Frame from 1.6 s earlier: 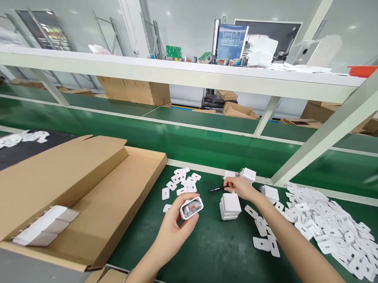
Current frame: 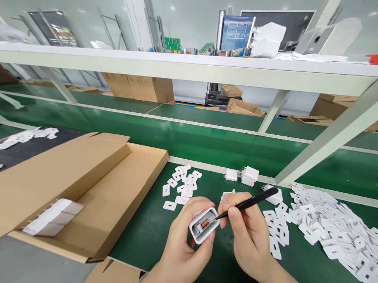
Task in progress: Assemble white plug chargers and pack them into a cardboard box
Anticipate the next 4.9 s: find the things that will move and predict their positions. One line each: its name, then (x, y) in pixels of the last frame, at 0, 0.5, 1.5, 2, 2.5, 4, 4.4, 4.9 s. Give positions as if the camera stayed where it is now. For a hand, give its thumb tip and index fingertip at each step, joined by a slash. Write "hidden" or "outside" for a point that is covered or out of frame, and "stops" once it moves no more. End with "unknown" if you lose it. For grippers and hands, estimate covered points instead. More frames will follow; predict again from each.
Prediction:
white plug charger: (204, 225) (203, 221) (200, 217) (200, 215) (203, 214) (201, 218) stops
black tweezers: (248, 203) (251, 204) (240, 247) (232, 249) hidden (247, 205) stops
left hand: (207, 225)/(214, 208) (206, 221)/(212, 204) (200, 218)/(205, 198) (199, 216)/(204, 198) (197, 217)/(205, 197) (205, 218)/(209, 202) stops
right hand: (232, 208)/(223, 214) (234, 208)/(226, 213) (224, 236)/(210, 234) (216, 226)/(204, 230) (213, 227)/(204, 241) (229, 207)/(221, 212) stops

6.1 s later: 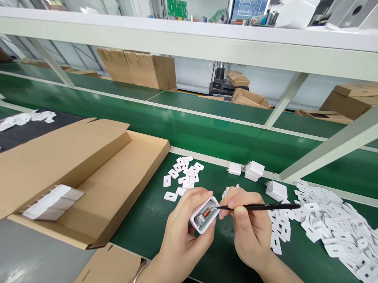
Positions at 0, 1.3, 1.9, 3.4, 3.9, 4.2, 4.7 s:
white plug charger: (204, 215) (203, 215) (203, 216) (197, 221) (212, 239) (216, 245) (214, 244)
white charger cover plate: hidden hidden hidden hidden (261, 205) (221, 248) (217, 246)
left hand: (209, 214)/(214, 197) (207, 215)/(213, 197) (206, 216)/(212, 199) (201, 226)/(202, 210) (202, 226)/(218, 230) (218, 243)/(226, 237) (215, 241)/(223, 236)
right hand: (239, 208)/(230, 211) (238, 205)/(228, 208) (239, 205)/(230, 210) (251, 204)/(244, 198) (258, 212)/(259, 209) (227, 254)/(217, 244) (226, 246)/(216, 227)

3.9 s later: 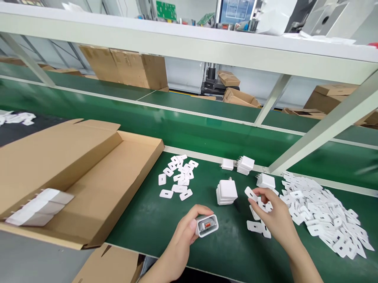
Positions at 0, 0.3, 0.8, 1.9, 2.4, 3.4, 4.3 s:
white plug charger: (207, 226) (210, 230) (209, 229) (228, 220) (229, 184) (245, 234) (245, 235)
stack of white chargers: (227, 193) (227, 193) (227, 193) (227, 193) (227, 193) (231, 219) (232, 219)
white charger cover plate: (251, 194) (215, 232) (211, 230) (229, 235) hidden hidden hidden
left hand: (198, 214)/(212, 218) (212, 227)/(220, 222) (209, 226)/(217, 221) (223, 231)/(221, 207) (227, 201)/(220, 173) (222, 227)/(227, 207) (222, 222)/(229, 207)
right hand: (249, 200)/(250, 198) (221, 236)/(211, 228) (219, 229)/(210, 214) (232, 229)/(227, 204) (236, 187)/(231, 173) (234, 230)/(239, 215) (235, 230)/(238, 216)

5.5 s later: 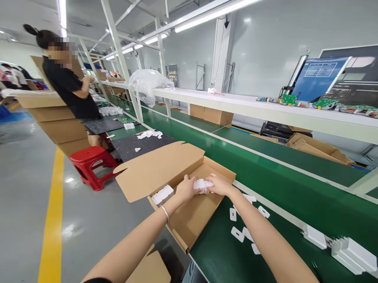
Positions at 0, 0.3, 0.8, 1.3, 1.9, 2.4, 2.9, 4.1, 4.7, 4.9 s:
white plug charger: (209, 185) (212, 186) (207, 183) (200, 178) hidden hidden hidden (202, 185) stops
stack of white chargers: (201, 186) (203, 186) (195, 183) (189, 186) (188, 189) (188, 184) (192, 193) (194, 194) stops
left hand: (199, 190)/(198, 180) (203, 193)/(198, 179) (205, 187)/(208, 182) (197, 181)/(200, 177) (199, 183)/(198, 180) (199, 187)/(207, 182) (202, 182)/(202, 182) (190, 199)/(200, 184) (301, 231)/(304, 217) (322, 261)/(322, 238)
right hand: (207, 189)/(204, 183) (214, 191)/(206, 179) (209, 221)/(217, 212) (212, 223)/(220, 215) (211, 224)/(219, 216) (215, 231)/(224, 223) (218, 237)/(227, 229) (218, 239)/(226, 228) outside/(310, 282) outside

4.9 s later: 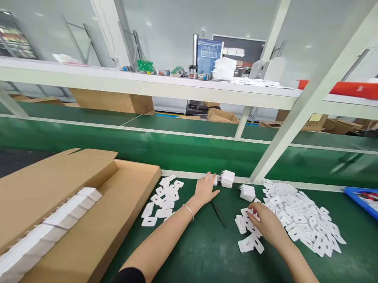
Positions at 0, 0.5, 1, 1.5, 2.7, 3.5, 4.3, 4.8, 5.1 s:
white plug charger: (214, 180) (202, 196) (199, 210) (202, 210) (208, 217) (204, 210) (205, 214) (208, 210) (208, 210)
white charger cover plate: hidden hidden (243, 219) (217, 209) (208, 219) (205, 211) (206, 217) (208, 214) (207, 214)
left hand: (217, 189)/(216, 175) (197, 192)/(206, 187) (199, 217)/(205, 199) (199, 211)/(209, 205) (206, 214)/(214, 211) (200, 204)/(209, 207) (203, 213)/(212, 207) (206, 210)/(212, 204) (204, 207)/(213, 204)
right hand: (247, 211)/(246, 210) (240, 213)/(240, 213) (242, 217)/(244, 218) (219, 212)/(214, 207) (215, 201)/(209, 207) (211, 210)/(208, 200) (209, 206)/(202, 210) (213, 205)/(208, 207) (210, 206)/(207, 208)

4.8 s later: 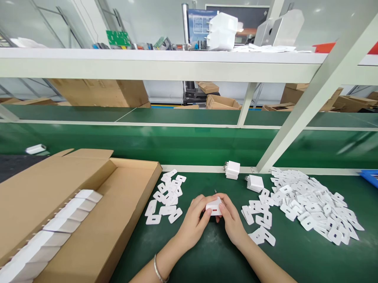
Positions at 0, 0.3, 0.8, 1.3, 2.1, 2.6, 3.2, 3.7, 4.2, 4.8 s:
white plug charger: (214, 207) (213, 207) (213, 207) (212, 206) (197, 192) stops
white plug charger: (256, 182) (256, 182) (256, 182) (256, 182) (253, 186) (217, 203) (209, 201) (215, 208) (214, 209) (212, 208)
white charger cover plate: hidden hidden hidden hidden hidden hidden (263, 205) (238, 197) (215, 210) (212, 212)
left hand: (211, 207)/(218, 198) (209, 203)/(219, 199) (207, 201)/(218, 200) (208, 203)/(217, 200) (194, 195)/(193, 186) (211, 214)/(220, 198) (208, 205)/(211, 196) (213, 211)/(218, 203) (210, 211)/(216, 201) (206, 210)/(216, 200)
right hand: (219, 201)/(214, 202) (216, 202)/(213, 203) (215, 202)/(212, 206) (212, 205)/(212, 205) (251, 192)/(252, 183) (215, 207)/(222, 205) (262, 209)/(262, 205) (237, 200)/(233, 192) (216, 214)/(210, 201) (217, 203)/(211, 200)

